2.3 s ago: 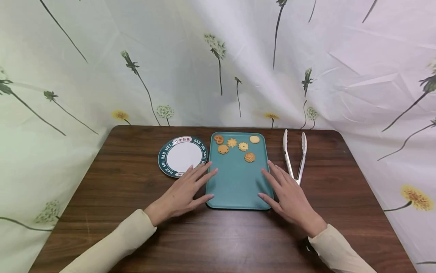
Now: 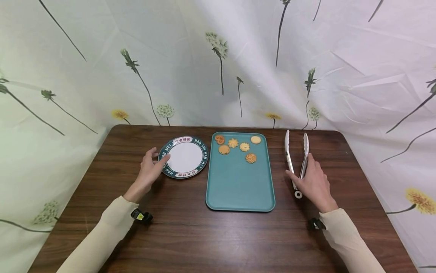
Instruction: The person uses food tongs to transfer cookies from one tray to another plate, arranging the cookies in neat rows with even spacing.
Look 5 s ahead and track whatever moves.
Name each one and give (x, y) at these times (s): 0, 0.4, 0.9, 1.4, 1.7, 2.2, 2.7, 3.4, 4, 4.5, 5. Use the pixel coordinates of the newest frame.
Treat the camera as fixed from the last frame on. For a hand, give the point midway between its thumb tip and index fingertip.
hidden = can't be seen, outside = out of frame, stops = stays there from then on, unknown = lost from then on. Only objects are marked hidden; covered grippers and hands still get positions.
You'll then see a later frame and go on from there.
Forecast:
metal food tongs: (297, 161) (297, 161) (296, 161) (295, 159) (293, 159) (294, 159) (293, 159) (291, 159) (289, 158) (286, 159) (283, 160)
right hand: (290, 162) (289, 161) (290, 161) (289, 161) (290, 161) (288, 159) (288, 160) (287, 159) (286, 159) (283, 160) (279, 162)

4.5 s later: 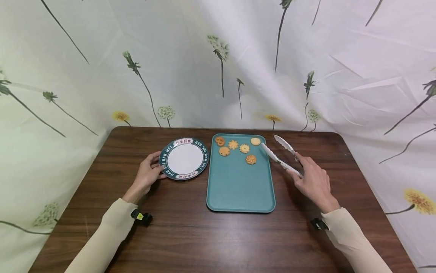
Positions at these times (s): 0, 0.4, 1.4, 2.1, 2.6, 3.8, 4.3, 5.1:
metal food tongs: (287, 160) (283, 161) (271, 168) (269, 170) (269, 170) (269, 168) (266, 166) (255, 162)
golden brown swirl cookie: (251, 159) (251, 159) (251, 159) (251, 159) (252, 159) (251, 157) (248, 155) (237, 152)
right hand: (283, 161) (279, 163) (268, 171) (266, 173) (267, 173) (266, 172) (263, 169) (252, 166)

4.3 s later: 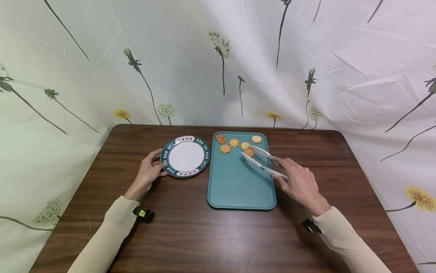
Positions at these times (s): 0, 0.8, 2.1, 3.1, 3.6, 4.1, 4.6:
metal food tongs: (267, 164) (256, 159) (223, 157) (210, 155) (205, 152) (201, 150) (198, 151)
golden brown swirl cookie: (249, 152) (238, 150) (205, 150) (193, 151) (188, 147) (184, 146) (181, 146)
right hand: (264, 167) (252, 164) (219, 160) (206, 158) (200, 154) (196, 152) (193, 152)

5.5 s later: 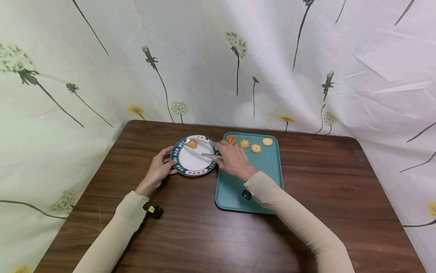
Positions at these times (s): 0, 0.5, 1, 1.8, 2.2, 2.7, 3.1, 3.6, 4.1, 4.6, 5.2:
metal food tongs: (208, 149) (207, 149) (208, 149) (221, 150) (230, 151) (239, 151) (246, 150) (255, 152) (263, 154) (268, 154) (270, 155)
right hand: (203, 151) (203, 151) (204, 151) (219, 153) (227, 154) (236, 153) (243, 153) (251, 154) (258, 156) (263, 157) (266, 158)

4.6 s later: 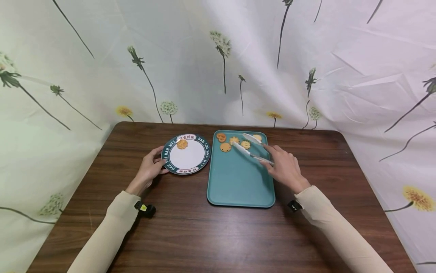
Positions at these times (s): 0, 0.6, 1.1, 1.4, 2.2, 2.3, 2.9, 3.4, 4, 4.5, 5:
pale yellow ring cookie: (246, 144) (246, 144) (246, 144) (246, 144) (246, 144) (246, 144) (245, 144) (245, 144) (245, 142) (240, 140) (234, 139)

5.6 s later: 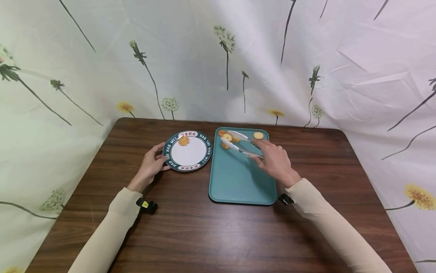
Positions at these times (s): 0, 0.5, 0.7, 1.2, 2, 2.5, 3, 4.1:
metal food tongs: (245, 146) (236, 146) (234, 146) (223, 146) (215, 146) stops
pale yellow ring cookie: (227, 137) (219, 139) (216, 139) (205, 139) (198, 140) stops
right hand: (241, 149) (233, 149) (230, 149) (220, 149) (212, 149) stops

